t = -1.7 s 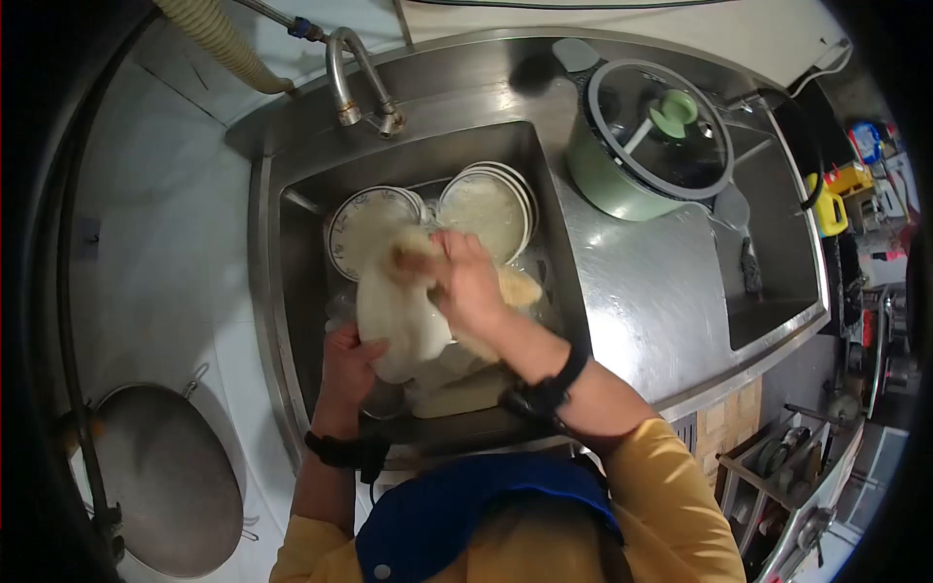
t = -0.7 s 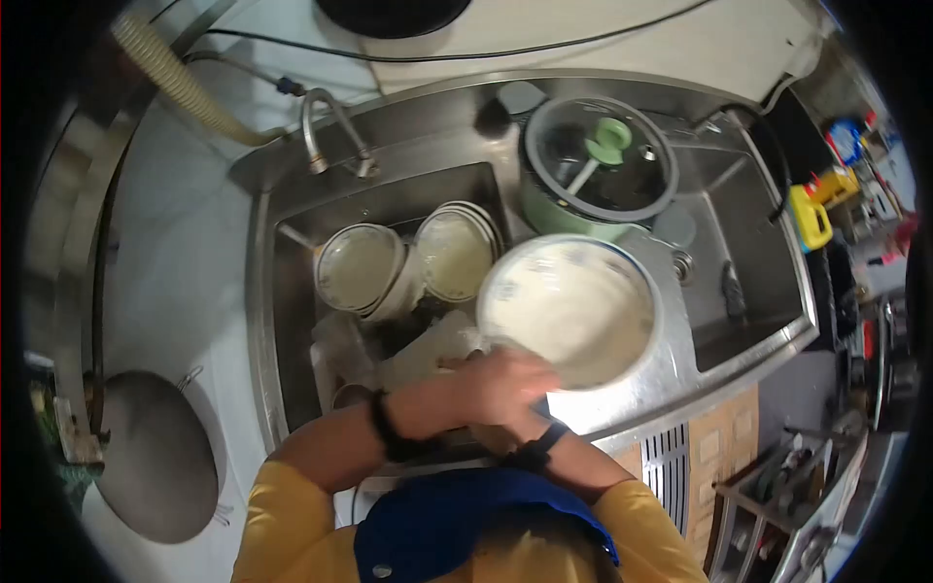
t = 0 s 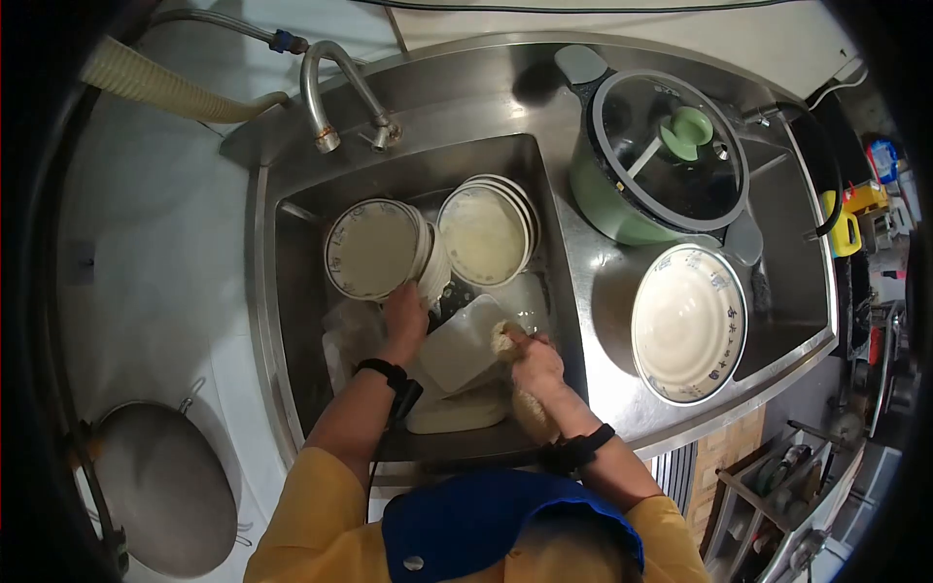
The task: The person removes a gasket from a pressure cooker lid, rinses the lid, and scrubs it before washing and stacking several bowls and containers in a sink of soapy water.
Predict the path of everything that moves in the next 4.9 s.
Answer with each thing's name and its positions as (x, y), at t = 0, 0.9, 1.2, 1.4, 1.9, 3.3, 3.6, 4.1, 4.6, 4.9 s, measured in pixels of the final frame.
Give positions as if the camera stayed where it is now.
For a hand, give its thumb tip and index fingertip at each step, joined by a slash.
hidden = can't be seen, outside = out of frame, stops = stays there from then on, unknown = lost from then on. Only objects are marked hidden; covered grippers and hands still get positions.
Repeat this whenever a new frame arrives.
white bowl with blue-patterned rim: (372, 249) (454, 352) (469, 328) (476, 309) (467, 336) (446, 335) (448, 326) (470, 325) (460, 320) (456, 309)
beige loofah scrubber: (520, 379) (525, 356) (517, 344) (509, 338) (530, 354) (521, 314) (531, 319) (456, 325) (546, 339) (520, 378)
left hand: (421, 301)/(414, 289) (497, 398)/(494, 380) (466, 348)/(438, 311) (468, 321)/(448, 300) (452, 330)/(436, 317) (419, 352)/(419, 312) (422, 340)/(414, 302) (404, 314)/(443, 337) (421, 336)/(426, 320) (419, 335)/(416, 307)
right hand: (521, 361)/(511, 333) (495, 359)/(487, 335) (487, 341)/(486, 327) (466, 323)/(470, 305) (486, 353)/(492, 345) (472, 331)/(472, 321) (485, 324)/(486, 318) (432, 321)/(439, 313) (498, 338)/(500, 329) (481, 374)/(480, 369)

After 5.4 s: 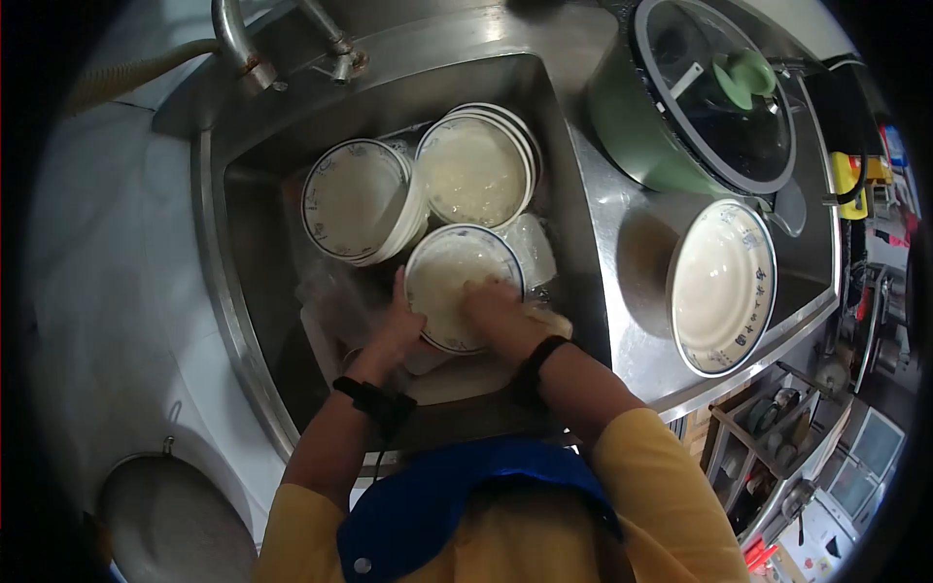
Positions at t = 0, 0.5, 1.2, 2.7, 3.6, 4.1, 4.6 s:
white bowl with blue-patterned rim: (464, 287) (458, 257) (467, 279) (416, 252) (359, 260) (381, 285) (407, 285)
beige loofah scrubber: (522, 313) (478, 314) (442, 307) (505, 288) (495, 291) (534, 322) (547, 293)
left hand: (426, 317)/(406, 268) (409, 281)/(428, 286) (440, 336)/(450, 325) (382, 309)/(370, 273) (325, 310)/(321, 273) (365, 333)/(365, 304) (387, 335)/(390, 302)
right hand: (472, 305)/(473, 289) (419, 326)/(408, 301) (419, 306)/(412, 279) (510, 279)/(493, 242) (483, 265)/(470, 238) (476, 324)/(461, 302) (488, 299)/(457, 267)

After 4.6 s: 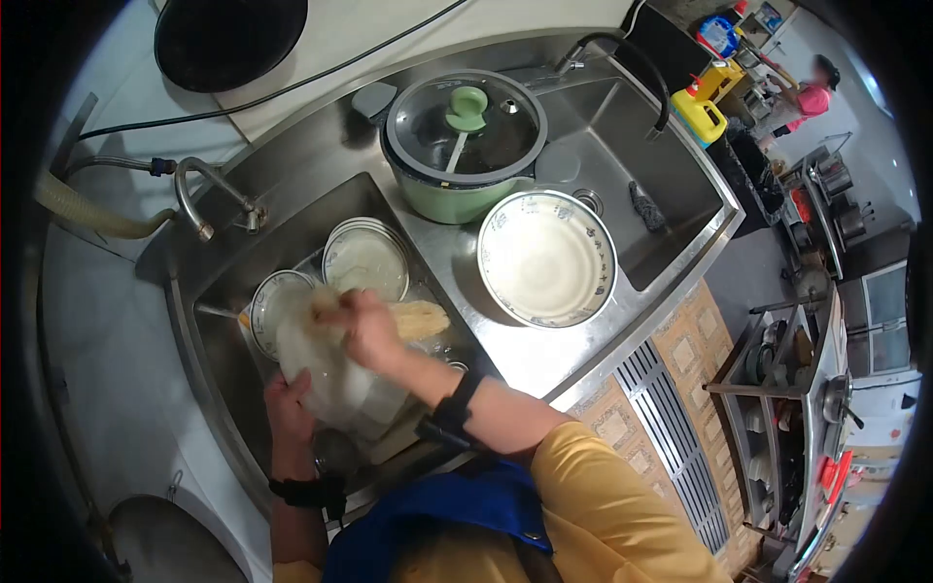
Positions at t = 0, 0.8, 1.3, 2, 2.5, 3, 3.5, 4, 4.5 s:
white bowl with blue-patterned rim: (324, 354) (533, 265) (558, 254) stops
white bowl with blue-patterned rim: (364, 264) (364, 264) (364, 264) (364, 264) (364, 264) (360, 268) (345, 277) (371, 362) (360, 336)
beige loofah scrubber: (391, 316) (410, 355) (456, 393) (415, 223) (391, 265) (406, 303) (411, 289) (433, 344) (419, 343)
green pot with glass lid: (464, 144) (464, 144) (464, 144) (460, 124) (449, 101) stops
left hand: (303, 373)/(303, 355) (517, 372)/(510, 362) (548, 256)/(547, 222) (387, 111)/(374, 101) (346, 340)/(339, 338) (408, 284)/(403, 283) (326, 276)/(331, 279) (408, 397)/(408, 388) (340, 335)/(351, 340)
right hand: (353, 331)/(326, 315) (404, 359)/(396, 346) (420, 348)/(413, 325) (430, 213)/(468, 173) (397, 259)/(407, 222) (418, 315)/(418, 276) (424, 300)/(427, 259) (405, 348)/(395, 337) (372, 348)/(373, 339)

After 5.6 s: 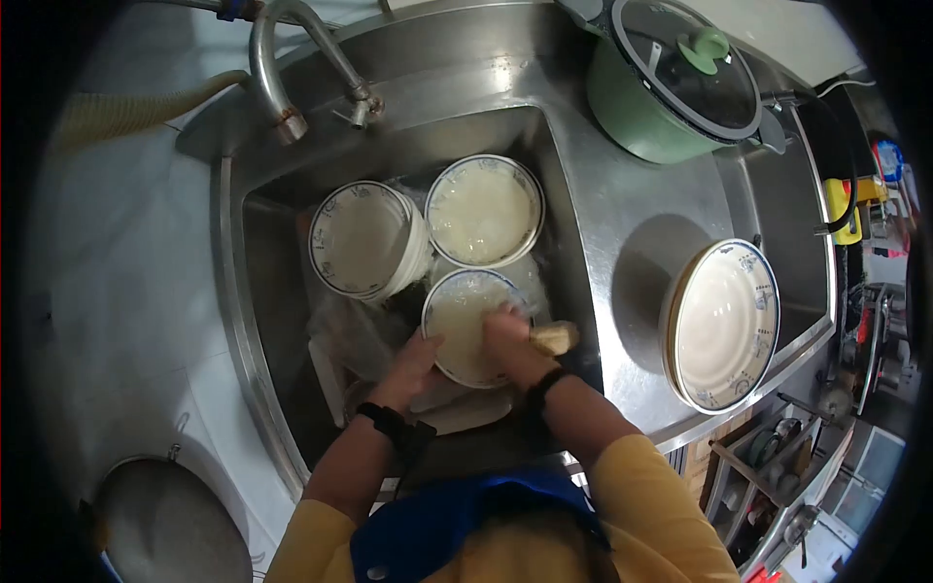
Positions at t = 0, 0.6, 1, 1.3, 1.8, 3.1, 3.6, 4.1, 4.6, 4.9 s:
white bowl with blue-patterned rim: (477, 326) (451, 337) (445, 311) (451, 308) (470, 304) (475, 321) (471, 361) (435, 268) (377, 290) (389, 296)
beige loofah scrubber: (536, 337) (540, 333) (526, 369) (507, 347) (466, 331) (571, 344) (524, 308) (498, 353) (503, 334) (502, 327)
left hand: (442, 325)/(449, 323) (422, 349)/(421, 316) (410, 335)/(392, 301) (409, 336)/(389, 292) (406, 323)/(419, 310) (493, 364)/(500, 351) (439, 403)/(446, 380) (399, 290)/(415, 271) (351, 330)/(343, 288) (378, 350)/(373, 308)
right hand: (486, 333)/(488, 321) (484, 352)/(484, 347) (466, 358)/(465, 351) (444, 350)/(448, 341) (412, 319)/(410, 310) (577, 355)/(586, 311) (519, 287)/(489, 259) (453, 355)/(434, 333) (490, 303)/(496, 294) (482, 312)/(463, 275)

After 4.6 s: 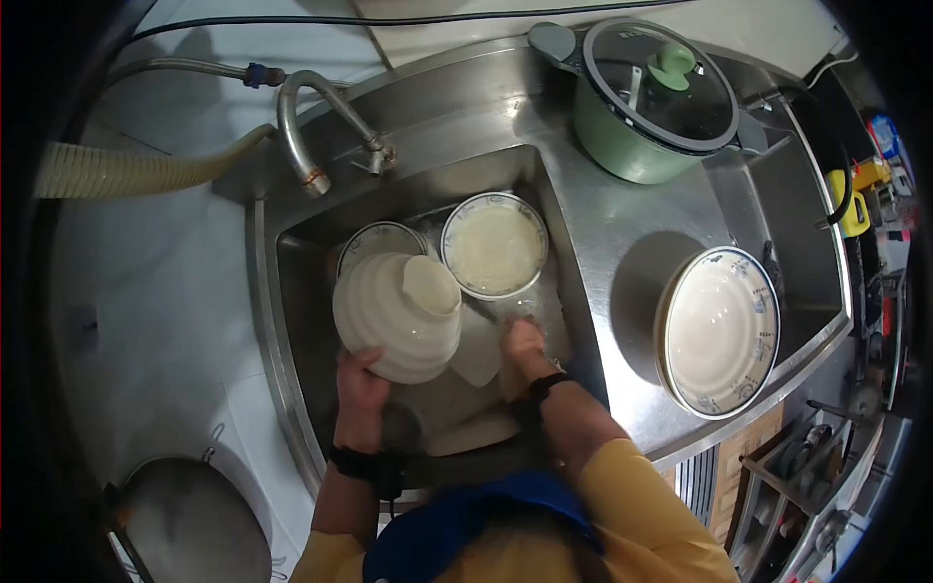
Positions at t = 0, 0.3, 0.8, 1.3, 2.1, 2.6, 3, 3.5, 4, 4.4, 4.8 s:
white bowl with blue-patterned rim: (397, 316) (406, 319) (424, 350) (420, 336) (390, 317) (405, 322) (411, 307) (383, 328) (364, 335) (407, 346) (395, 353)
beige loofah scrubber: (519, 357) (504, 345) (532, 389) (530, 333) (551, 355) (525, 323) (495, 374) (517, 335) (481, 344) (512, 340) (533, 360)
left hand: (374, 351)/(368, 316) (397, 367)/(394, 332) (403, 380)/(405, 351) (401, 367)/(401, 339) (354, 358)/(354, 328) (389, 360)/(388, 335) (401, 368)/(401, 353) (369, 365)/(363, 343) (342, 368)/(338, 343) (385, 377)/(386, 351) (354, 371)/(360, 347)
right hand: (505, 329)/(511, 321) (486, 332)/(467, 300) (500, 353)/(486, 341) (487, 321)/(469, 303) (526, 330)/(527, 324) (479, 324)/(462, 295) (485, 340)/(467, 317) (495, 356)/(478, 339) (459, 341)/(464, 334) (454, 327)/(449, 314) (503, 354)/(499, 338)

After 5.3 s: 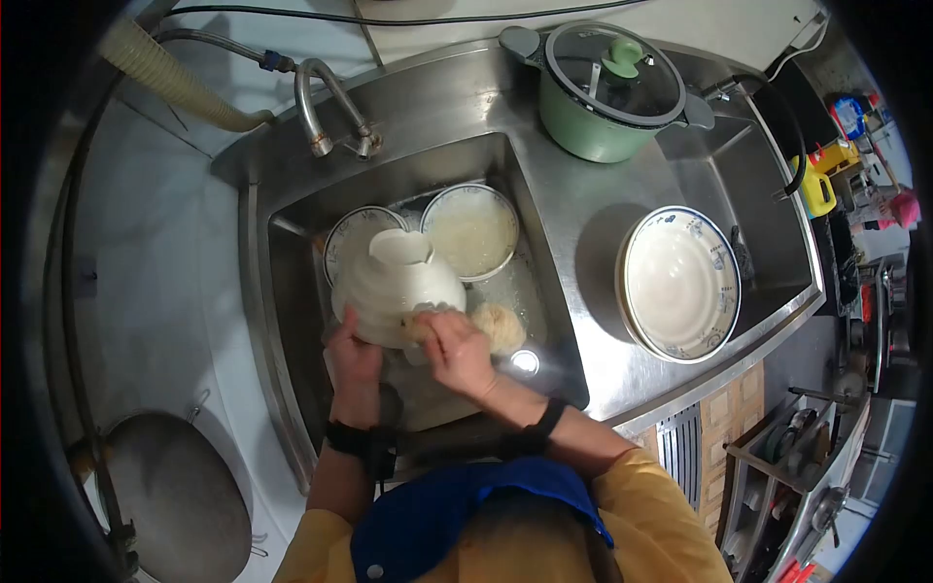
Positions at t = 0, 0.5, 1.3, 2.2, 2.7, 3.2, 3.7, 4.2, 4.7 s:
white bowl with blue-patterned rim: (397, 289) (439, 330) (694, 265) (693, 284) stops
white bowl with blue-patterned rim: (469, 230) (469, 230) (469, 230) (486, 226) (456, 327) (450, 303) (477, 300) (454, 304) (448, 315)
beige loofah scrubber: (474, 328) (463, 270) hidden (519, 294) (487, 292) (515, 328) (511, 316) (496, 341) (492, 340)
left hand: (347, 307)/(357, 292) (424, 355)/(428, 342) (666, 332)/(671, 328) (480, 246)/(478, 247) (425, 348)/(428, 323) (462, 347)/(471, 334) (464, 305)/(448, 282) (436, 291)/(431, 284) (416, 314)/(424, 311)
right hand: (430, 335)/(424, 316) (444, 261)/(437, 247) (510, 319)/(513, 299) (523, 299)/(532, 275) (479, 284)/(479, 278) (518, 313)/(516, 307) (498, 306)/(504, 301) (462, 335)/(469, 334) (431, 361)/(433, 359)

